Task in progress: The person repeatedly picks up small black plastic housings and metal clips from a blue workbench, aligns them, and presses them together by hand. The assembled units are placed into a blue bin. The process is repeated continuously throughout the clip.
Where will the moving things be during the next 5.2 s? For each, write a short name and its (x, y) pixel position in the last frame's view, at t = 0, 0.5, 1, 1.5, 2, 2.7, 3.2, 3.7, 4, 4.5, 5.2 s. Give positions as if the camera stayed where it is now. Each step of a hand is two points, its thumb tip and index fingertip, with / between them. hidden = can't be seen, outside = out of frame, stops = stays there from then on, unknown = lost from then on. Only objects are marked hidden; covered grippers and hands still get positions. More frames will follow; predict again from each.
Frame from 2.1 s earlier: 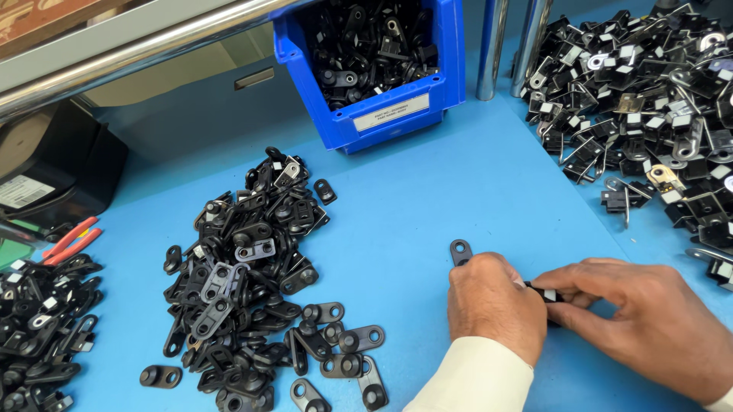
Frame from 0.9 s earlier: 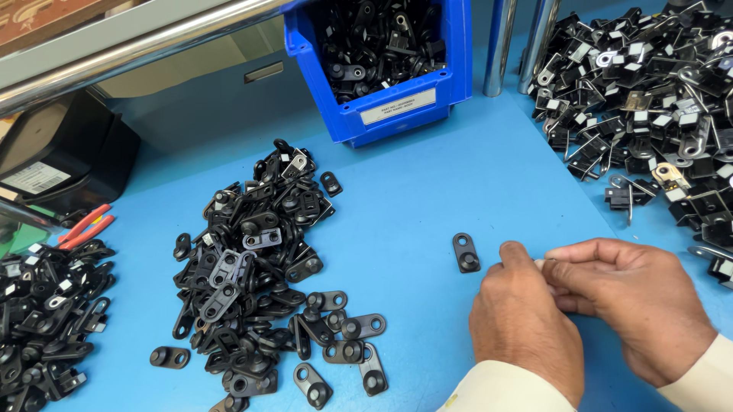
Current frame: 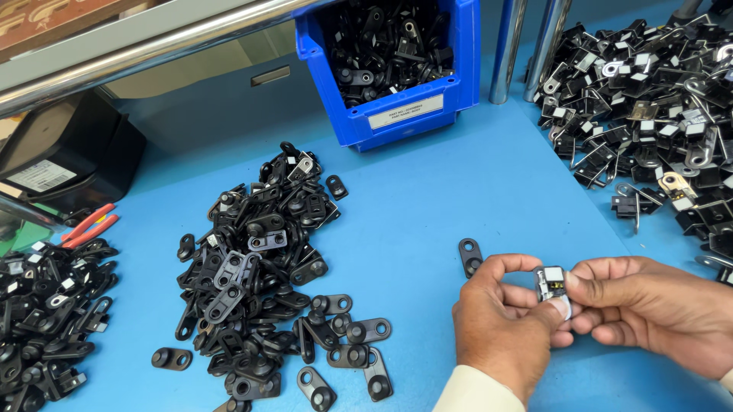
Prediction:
black plastic housing: (539, 283) (528, 280) (519, 264) (524, 270) (551, 283) (556, 269) (546, 261) (541, 273) (545, 265) (521, 264) (532, 273)
metal clip with black and white block: (554, 283) (540, 284) (532, 271) (516, 273) (547, 291) (559, 277) (549, 269) (547, 277) (548, 275) (524, 270) (543, 273)
left hand: (561, 303)/(539, 267) (540, 304)/(530, 272) (540, 289)/(515, 263) (531, 278)/(497, 261) (536, 266)/(529, 262) (541, 262)/(528, 267) (553, 283)/(535, 268) (545, 285)/(526, 276) (543, 283)/(534, 285) (524, 275)/(507, 275) (541, 281)/(526, 268)
right hand: (568, 281)/(568, 300) (565, 295)/(558, 282) (564, 283)/(551, 294) (559, 295)/(544, 280) (575, 291)/(567, 298) (586, 280)/(574, 285) (576, 262)/(570, 260) (573, 282)/(572, 247) (579, 274)/(568, 281) (566, 291)/(560, 289) (565, 261)/(555, 264)

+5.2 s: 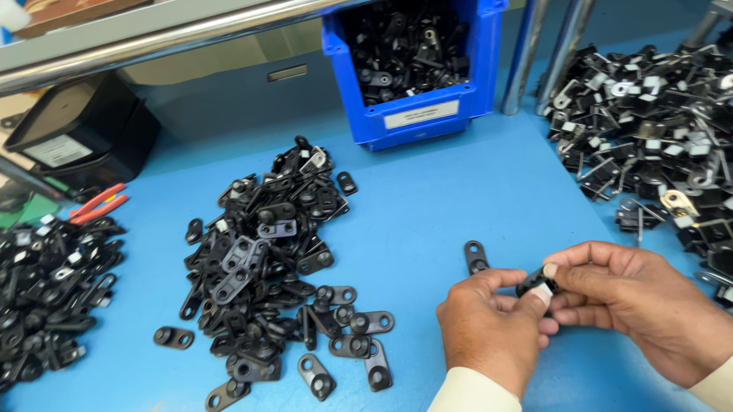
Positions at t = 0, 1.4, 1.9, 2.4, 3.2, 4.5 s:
black plastic housing: (475, 257) (487, 318) (464, 315) (479, 318) (465, 303) (526, 302)
metal clip with black and white block: hidden hidden (461, 204) (517, 225) (503, 241) (545, 285)
left hand: (541, 290)/(526, 277) (487, 310)/(466, 289) (459, 298)/(437, 287) (474, 306)/(466, 308) (459, 290)/(452, 290) (502, 284)/(504, 297)
right hand: (564, 274)/(554, 276) (380, 206)/(377, 183) (468, 206)/(466, 186) (526, 212)/(505, 209) (500, 250)/(484, 227) (554, 294)/(557, 278)

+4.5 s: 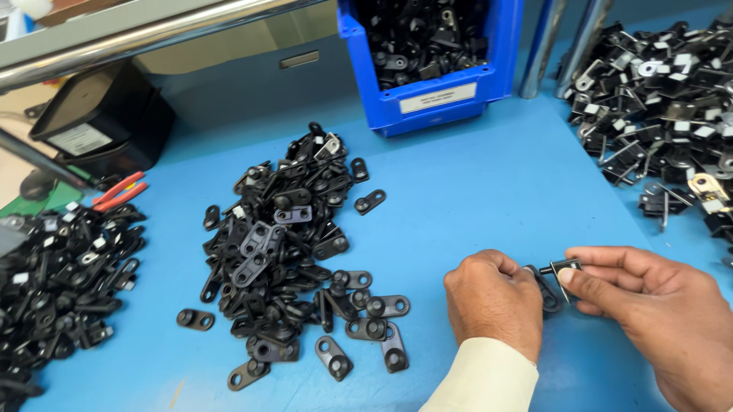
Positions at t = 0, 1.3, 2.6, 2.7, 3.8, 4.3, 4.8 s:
black plastic housing: (543, 290) (537, 283) (534, 265) (531, 264) (532, 278) (524, 276) (539, 267)
metal clip with black and white block: (562, 274) (552, 292) (545, 267) (543, 263) (544, 279) (534, 284) (551, 274)
left hand: (519, 271)/(520, 284) (526, 277)/(522, 280) (545, 299)/(530, 278) (541, 290)/(520, 264) (555, 295)/(528, 276) (542, 297)/(526, 287) (551, 294)/(539, 282)
right hand: (572, 282)/(575, 266) (554, 305)/(553, 272) (559, 264)/(554, 264) (553, 261)/(552, 258) (559, 276)/(554, 292) (562, 294)/(554, 278) (567, 287)/(556, 299)

